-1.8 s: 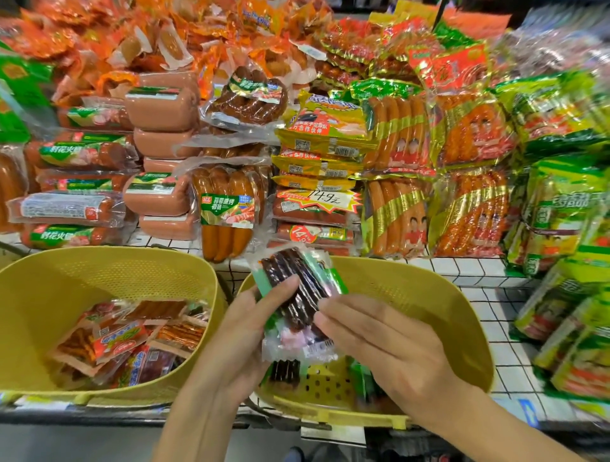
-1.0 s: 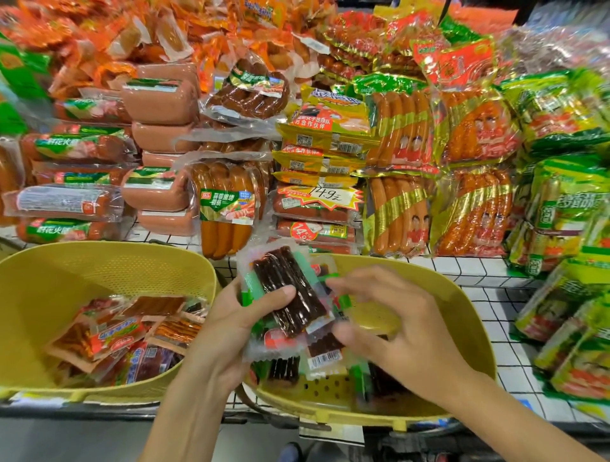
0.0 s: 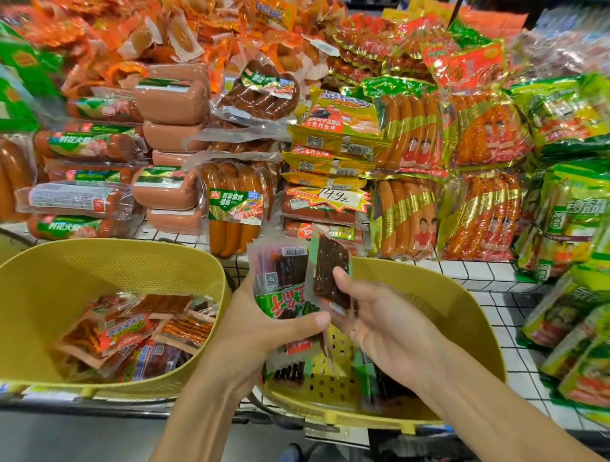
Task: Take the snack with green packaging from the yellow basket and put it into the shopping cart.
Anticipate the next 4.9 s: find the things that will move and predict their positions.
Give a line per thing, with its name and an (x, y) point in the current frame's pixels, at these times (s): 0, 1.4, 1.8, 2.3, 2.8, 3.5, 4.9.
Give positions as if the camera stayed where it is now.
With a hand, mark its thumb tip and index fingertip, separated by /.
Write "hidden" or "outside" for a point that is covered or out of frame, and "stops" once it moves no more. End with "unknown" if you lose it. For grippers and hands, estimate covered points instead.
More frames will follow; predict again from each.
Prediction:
stack of green snack packets: (284, 297) (290, 308) (326, 306) (483, 420) outside outside outside
stack of green snack packets: (330, 272) (353, 314) (391, 327) outside hidden outside outside
left hand: (332, 331)/(314, 264) (316, 291)/(319, 274) (346, 297)/(339, 274) (432, 351)/(447, 353) outside outside outside
right hand: (330, 274)/(314, 276) (332, 317)/(314, 286) (365, 332)/(355, 287) outside/(504, 423) unknown

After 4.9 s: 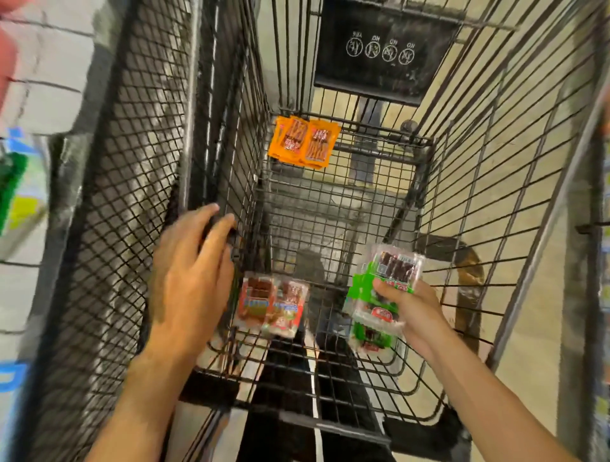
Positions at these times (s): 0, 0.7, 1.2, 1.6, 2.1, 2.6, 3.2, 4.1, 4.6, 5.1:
stack of green snack packets: (386, 286) (357, 310) (336, 310) (326, 314) (332, 320) (330, 330) hidden hidden hidden hidden
left hand: (218, 243)/(218, 214) (190, 241)/(179, 197) (187, 236)/(180, 200) (188, 237)/(182, 201) (188, 238)/(180, 202) (185, 253)/(178, 211) unknown
right hand: (369, 284)/(376, 272) (348, 313)/(352, 299) (337, 312)/(359, 308) (319, 310)/(314, 273) (323, 315)/(328, 285) (316, 291)/(320, 265) unknown

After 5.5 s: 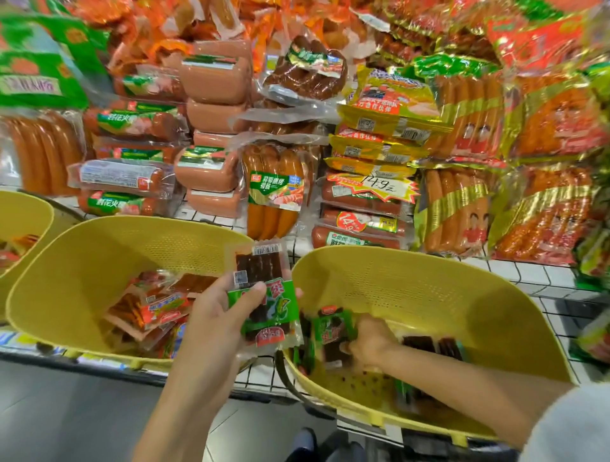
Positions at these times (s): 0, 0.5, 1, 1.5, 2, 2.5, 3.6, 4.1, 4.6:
green snack packets: (265, 297) (277, 293) (231, 281) (233, 287) (239, 286) (309, 302) (285, 287) (341, 276) (333, 272)
green snack packet: (334, 337) (355, 289) (230, 282) (232, 287) (238, 286) hidden hidden hidden hidden
green snack packet: (304, 351) (304, 351) (306, 342) (327, 337) (337, 325) (309, 299) (285, 287) hidden hidden
green snack packet: hidden (362, 342) (362, 342) (362, 342) (362, 342) (362, 342) (351, 329) (348, 272) (334, 260)
left hand: (263, 282)/(273, 262) (263, 269)/(284, 256) (236, 267)/(240, 256) (239, 272)/(241, 255) (243, 271)/(249, 257) (320, 282)/(325, 264) (287, 268)/(296, 255) (354, 252)/(353, 246) (342, 251)/(347, 244)
right hand: (338, 343)/(344, 335) (375, 296)/(367, 290) (292, 347)/(305, 333) (317, 348)/(343, 311) (332, 310)/(332, 312) (320, 283)/(325, 280) (350, 323)/(357, 318) (389, 277)/(388, 297) (399, 355)/(405, 348)

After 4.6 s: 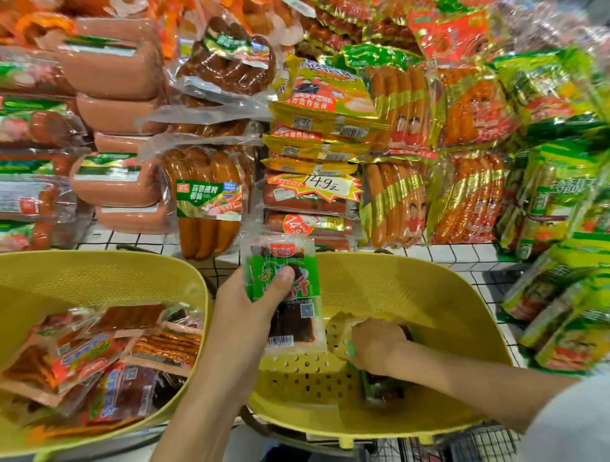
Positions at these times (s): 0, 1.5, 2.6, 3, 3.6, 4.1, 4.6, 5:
green snack packets: (284, 293) (281, 301) (387, 326) (534, 447) outside outside outside outside
green snack packets: (370, 348) hidden (459, 375) outside outside outside outside outside
left hand: (292, 270)/(296, 258) (288, 283)/(291, 270) (425, 319)/(425, 311) (559, 448)/outside outside outside outside outside
right hand: (359, 352)/(363, 343) (372, 333)/(356, 330) (414, 343)/(386, 309) outside/(544, 439) outside outside outside outside

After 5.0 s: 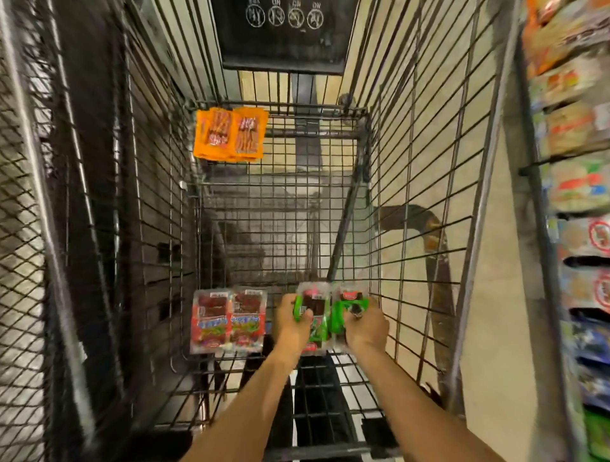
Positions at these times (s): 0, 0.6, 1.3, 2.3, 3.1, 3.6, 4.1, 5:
left hand: (307, 311)/(302, 300) (308, 313)/(299, 302) (321, 310)/(318, 276) unknown
right hand: (351, 312)/(356, 306) (366, 312)/(368, 303) (346, 311)/(341, 275) unknown

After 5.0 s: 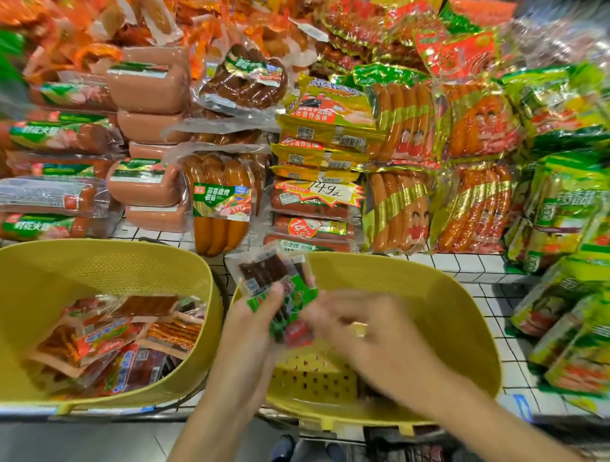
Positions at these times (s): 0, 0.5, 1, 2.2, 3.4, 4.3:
green snack packets: (274, 293) (274, 308) (265, 303) (266, 298) (288, 300) (323, 301)
green snack packet: (380, 381) (380, 381) (348, 308) (266, 298) hidden hidden
green snack packet: hidden (380, 389) (380, 389) (338, 275) (288, 301) hidden
green snack packet: (407, 375) (407, 375) (407, 375) (407, 375) (421, 383) (336, 299)
left hand: (286, 283)/(303, 272) (282, 297)/(286, 273) (274, 290)/(279, 269) (272, 283)/(272, 260) (299, 292)/(301, 277) (305, 267)/(325, 260)
right hand: (300, 316)/(296, 326) (364, 348)/(330, 343) (354, 309)/(365, 319) (347, 283)/(354, 303) (426, 391)/(424, 377) (340, 292)/(345, 308)

